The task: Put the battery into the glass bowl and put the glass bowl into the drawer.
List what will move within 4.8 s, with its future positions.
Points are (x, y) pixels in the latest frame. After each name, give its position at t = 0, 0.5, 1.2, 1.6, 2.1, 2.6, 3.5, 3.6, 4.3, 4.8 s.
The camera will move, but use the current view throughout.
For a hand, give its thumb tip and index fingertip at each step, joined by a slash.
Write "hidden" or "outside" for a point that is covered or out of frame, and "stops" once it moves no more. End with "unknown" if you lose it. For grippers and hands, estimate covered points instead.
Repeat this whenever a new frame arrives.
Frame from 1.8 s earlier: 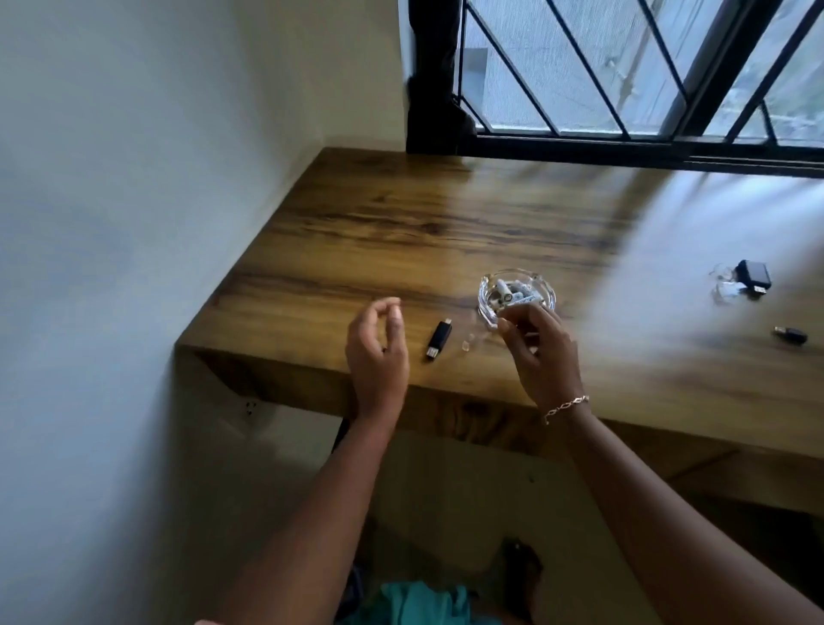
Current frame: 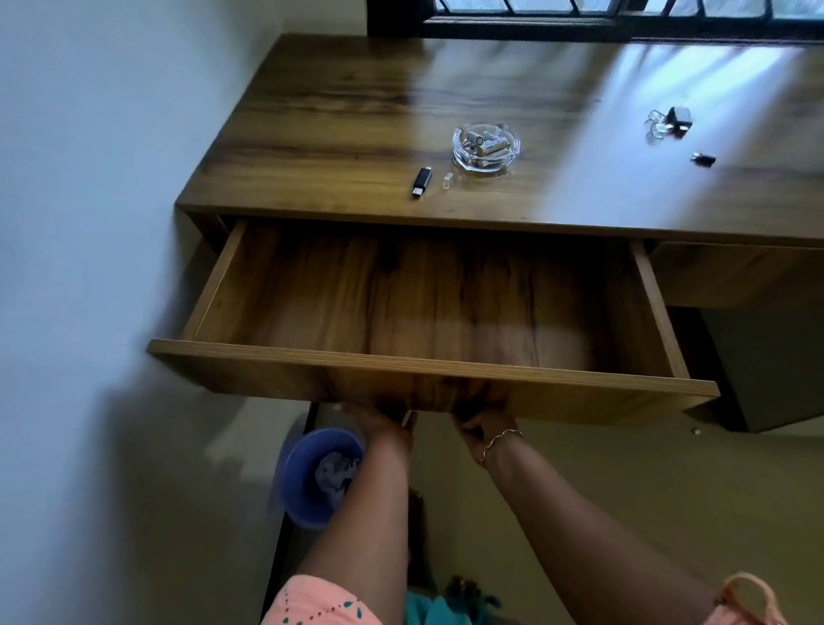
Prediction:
glass bowl with batteries: (485, 147) (485, 147) (485, 147) (485, 147) (485, 144) (479, 148) (386, 163) (348, 186) (277, 293) (271, 303)
left hand: (341, 393)/(374, 384) (305, 382)/(298, 389) (405, 219)/(370, 177) (455, 188)/(433, 142) (484, 151)/(447, 108) (484, 100)/(456, 123) (317, 65)/(355, 168) (290, 95)/(325, 191) (272, 243)/(266, 296) (274, 264)/(256, 308)
right hand: (467, 423)/(472, 410) (434, 431)/(432, 425) (467, 252)/(480, 214) (500, 213)/(517, 176) (494, 178)/(512, 112) (478, 180)/(489, 113) (384, 238)/(387, 150) (354, 261)/(355, 172) (293, 351)/(292, 281) (293, 357)/(289, 296)

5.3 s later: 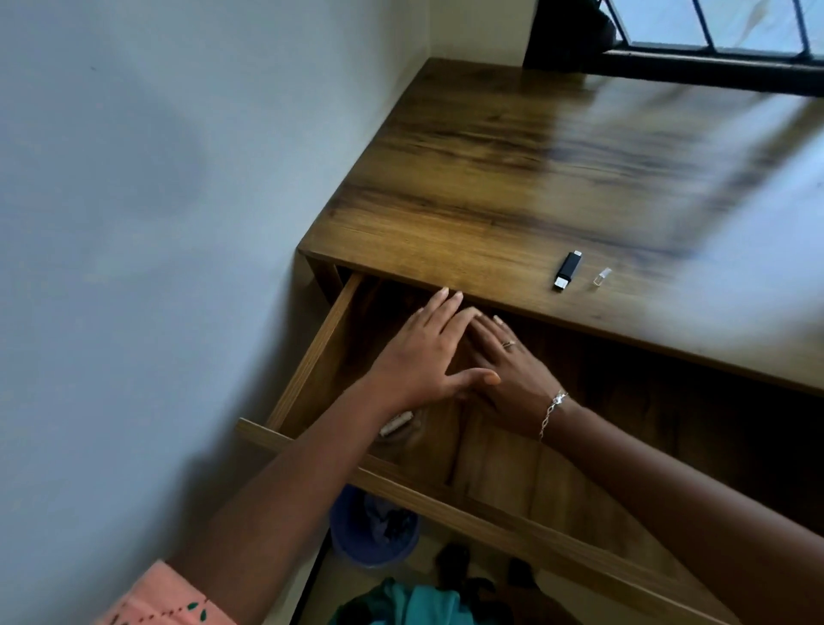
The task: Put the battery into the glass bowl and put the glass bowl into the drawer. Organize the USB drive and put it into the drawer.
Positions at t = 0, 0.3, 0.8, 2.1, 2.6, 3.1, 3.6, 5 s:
wooden desk drawer: (541, 470) (541, 470) (541, 470) (573, 342) (575, 344) (718, 347) stops
left hand: (497, 378)/(477, 301) (527, 475)/(535, 345) (496, 555)/(554, 432) (526, 310)/(537, 267) (530, 299)/(541, 265) (660, 266)/(636, 221) (805, 256)/(786, 220) outside
right hand: (465, 390)/(466, 335) (507, 439)/(517, 356) (509, 571)/(504, 433) (553, 369)/(584, 333) (559, 353)/(587, 316) (722, 325)/(747, 288) outside outside

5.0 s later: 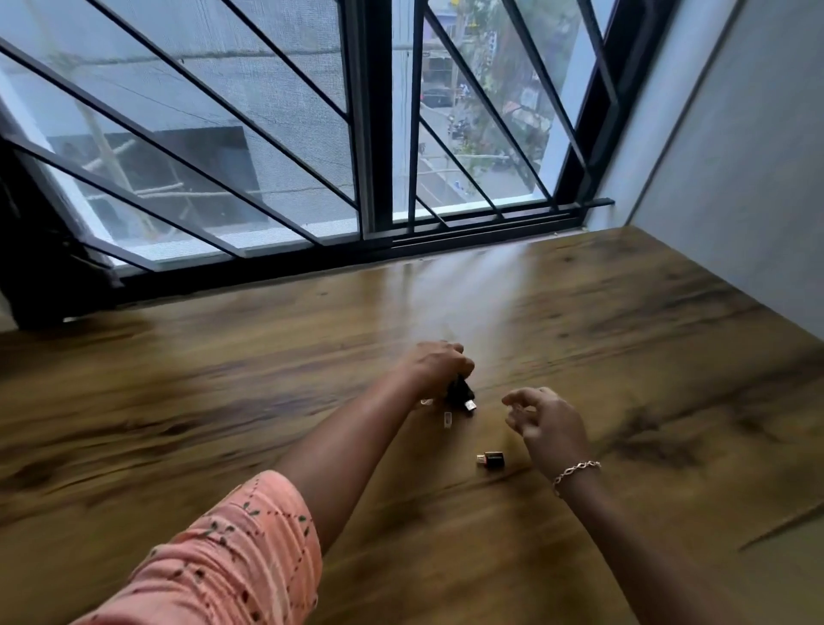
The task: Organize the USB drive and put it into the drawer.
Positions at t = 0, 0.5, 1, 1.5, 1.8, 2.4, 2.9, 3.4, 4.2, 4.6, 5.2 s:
wide black USB drive: (460, 393) (454, 390) (427, 417) (416, 450) (378, 482) outside (157, 588) (242, 572) (245, 583) (238, 601) (238, 607)
wide clear plastic cap: hidden (496, 393) (469, 416) (449, 444) (408, 465) (44, 573) (148, 543) (209, 550) hidden hidden hidden
short clear plastic cap: (426, 401) (426, 401) (426, 401) (426, 401) (426, 401) (426, 401) (421, 402) (417, 403) (297, 506) stops
left hand: (447, 377)/(463, 368) (449, 404)/(446, 381) (424, 430)/(420, 404) (420, 457)/(409, 431) (394, 488)/(387, 447) (89, 589)/(64, 518) (195, 529)/(155, 515) (255, 522)/(234, 512) (269, 526)/(243, 530) stops
right hand: (507, 417)/(501, 402) (487, 406)/(494, 382) (457, 428)/(465, 399) (435, 455)/(437, 419) (397, 471)/(389, 435) (258, 578)/(247, 566) (401, 420)/(388, 408) (411, 403)/(407, 396) (295, 499)/(296, 489) (297, 502)/(291, 485) (300, 505)/(290, 488)

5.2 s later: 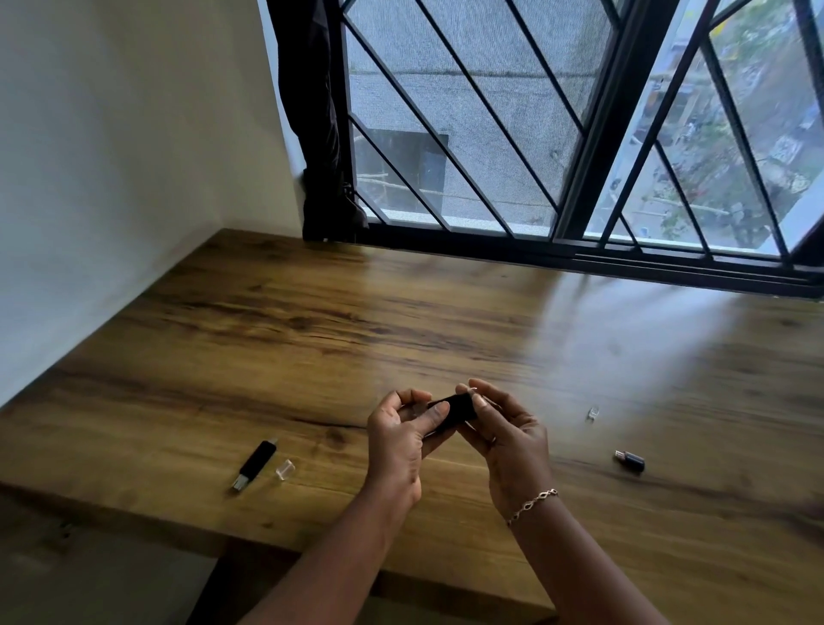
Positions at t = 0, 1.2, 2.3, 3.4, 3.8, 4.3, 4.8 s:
slim black USB drive: (254, 465) (254, 465) (269, 451) (386, 429) (368, 423) (289, 408) (236, 407)
wide black USB drive: (452, 411) (447, 461) (434, 458) stops
clear plastic USB cap: (285, 469) (285, 469) (285, 469) (285, 469) (285, 469) (285, 469) (285, 448)
short clear plastic cap: (474, 399) (466, 465) (462, 456) stops
tiny clear plastic cap: (594, 412) hidden (458, 401) (388, 403) (368, 399) (292, 382) (220, 384)
left hand: (445, 406)/(429, 396) (444, 437)/(433, 431) (275, 451)/(262, 441) (404, 418)/(396, 408) (387, 409)/(377, 403) (316, 396)/(308, 393) (253, 387)/(239, 375)
right hand: (470, 401)/(468, 385) (569, 411)/(560, 393) (462, 404)/(461, 397) (395, 405)/(393, 397) (377, 400)/(374, 391) (313, 387)/(303, 378) (285, 460)/(272, 459)

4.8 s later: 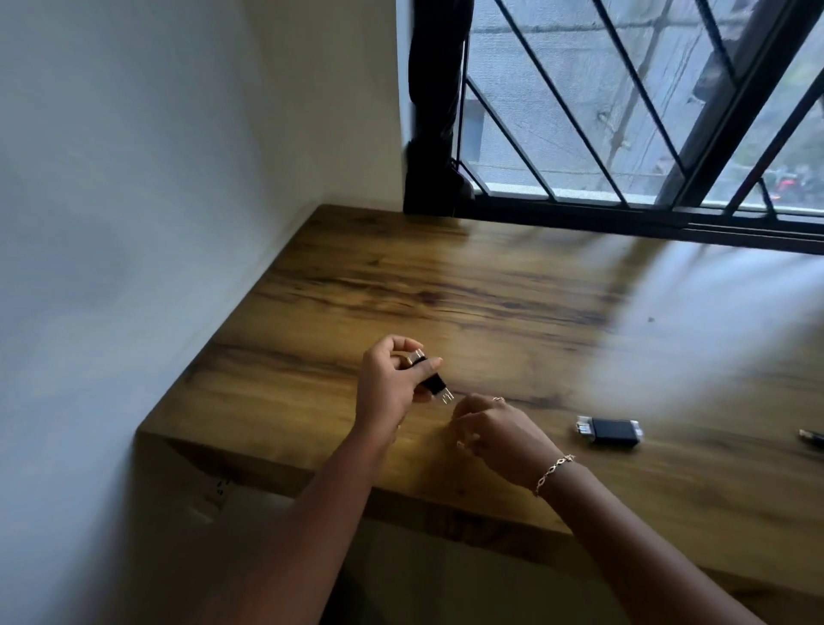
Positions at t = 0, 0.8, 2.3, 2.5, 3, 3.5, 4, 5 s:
wooden desk drawer: (418, 518) (418, 518) (418, 518) (418, 518) (418, 518) (418, 518) (418, 518) (411, 603)
slim black USB drive: (430, 379) (454, 377) (502, 399) (504, 402) stops
small black USB adapter: (812, 438) (812, 438) hidden (747, 440) (567, 484) stops
clear plastic USB cap: (468, 420) (477, 383) (523, 399) (524, 401) (527, 403) stops
tiny clear plastic cap: (416, 357) (431, 367) hidden hidden hidden (489, 406) stops
left hand: (436, 360)/(420, 348) (453, 364)/(449, 358) (503, 398)/(492, 387) (504, 402)/(495, 390) (505, 405)/(495, 389) (515, 446)/(505, 418) (386, 524)/(404, 524) (293, 606)/(352, 577)
right hand: (462, 431)/(445, 429) (474, 391)/(476, 374) (820, 461)/(793, 439) (752, 455)/(740, 437) (633, 468)/(641, 427) (613, 486)/(634, 455) (533, 601)/(530, 568) outside

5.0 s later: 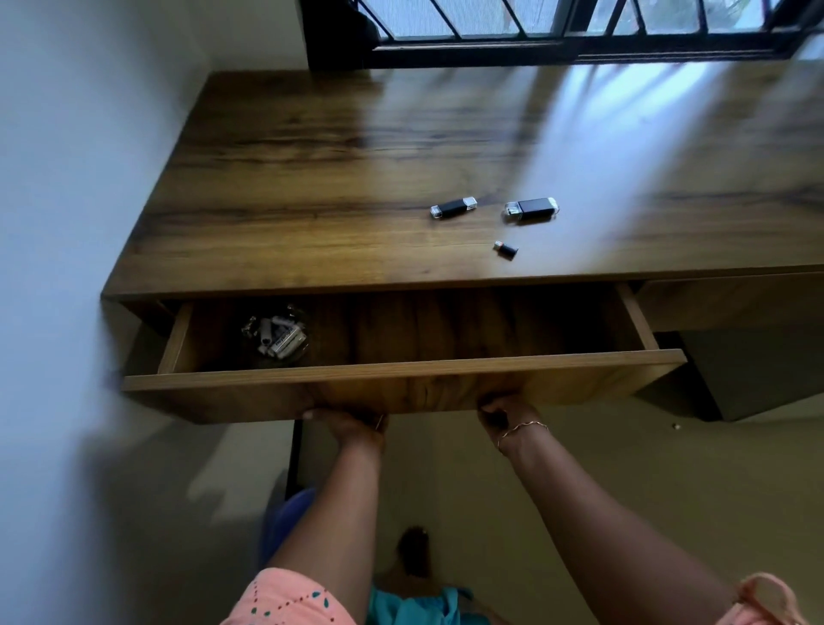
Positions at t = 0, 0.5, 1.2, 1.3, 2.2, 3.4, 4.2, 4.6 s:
wooden desk drawer: (406, 361) (413, 424) (426, 367) stops
slim black USB drive: (452, 207) (452, 207) (452, 207) (452, 207) (457, 207) (390, 290) (343, 433) hidden
wide black USB drive: (534, 209) (534, 209) (534, 209) (534, 209) (534, 209) (437, 342) (382, 411) (372, 424)
clear plastic USB cap: (470, 202) (470, 202) (470, 202) (470, 202) (470, 203) (404, 286) (345, 447) hidden
wide clear plastic cap: (512, 210) (512, 210) (512, 210) (512, 210) (513, 210) (420, 344) (380, 434) (373, 444)
left hand: (308, 405)/(350, 386) (298, 484)/(345, 456) (436, 429)/(463, 442) (443, 389)/(459, 398) (451, 216)/(449, 202) (389, 291)/(388, 280) (340, 393)/(334, 376) (331, 409)/(337, 382)
right hand: (485, 417)/(485, 402) (498, 493)/(501, 477) (482, 475)/(479, 476) (503, 441)/(497, 438) (544, 234)/(538, 207) (451, 347)/(432, 330) (388, 384)/(373, 373) (381, 404)/(361, 384)

